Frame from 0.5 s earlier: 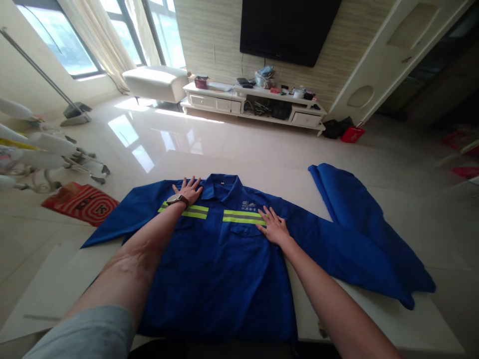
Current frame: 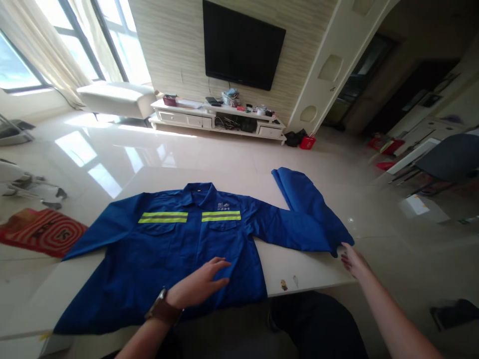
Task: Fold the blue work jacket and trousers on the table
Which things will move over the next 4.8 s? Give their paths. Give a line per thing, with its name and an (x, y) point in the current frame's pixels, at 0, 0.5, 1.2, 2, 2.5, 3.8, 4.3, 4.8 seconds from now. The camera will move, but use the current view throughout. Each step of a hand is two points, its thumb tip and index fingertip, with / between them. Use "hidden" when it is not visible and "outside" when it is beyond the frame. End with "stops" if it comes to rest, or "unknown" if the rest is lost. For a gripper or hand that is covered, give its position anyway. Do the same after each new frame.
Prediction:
blue work jacket with reflective stripes: (187, 249) (165, 262) (163, 267) (178, 253) (203, 248) hidden (213, 244) (210, 245)
left hand: (227, 281)/(232, 266) (218, 272)/(224, 266) (181, 287)/(184, 285) (181, 273)/(181, 265) (193, 267)/(197, 249) unknown

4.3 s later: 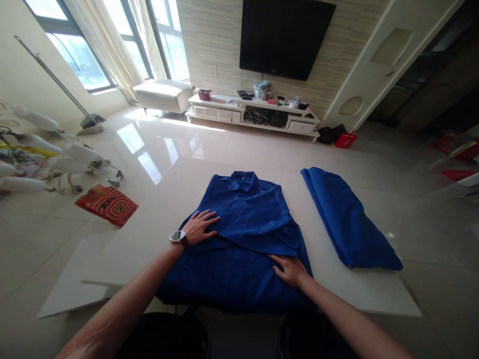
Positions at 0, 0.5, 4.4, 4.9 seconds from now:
blue work jacket with reflective stripes: (238, 237) (234, 238) outside (419, 184)
left hand: (216, 232)/(221, 218) (203, 223)/(207, 211) (223, 243)/(220, 237) (315, 138)/(314, 146)
right hand: (275, 268)/(267, 254) (274, 267)/(266, 251) outside (475, 247)/(478, 246)

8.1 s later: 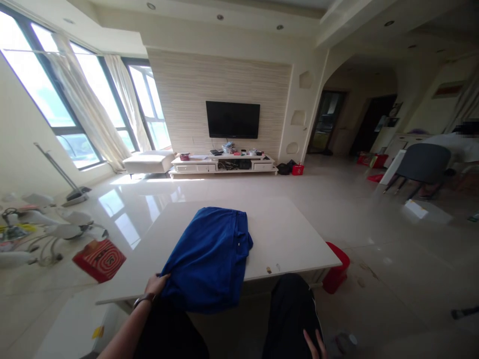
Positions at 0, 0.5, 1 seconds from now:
left hand: (166, 272)/(163, 269) (226, 276)/(223, 258) (223, 263)/(221, 251)

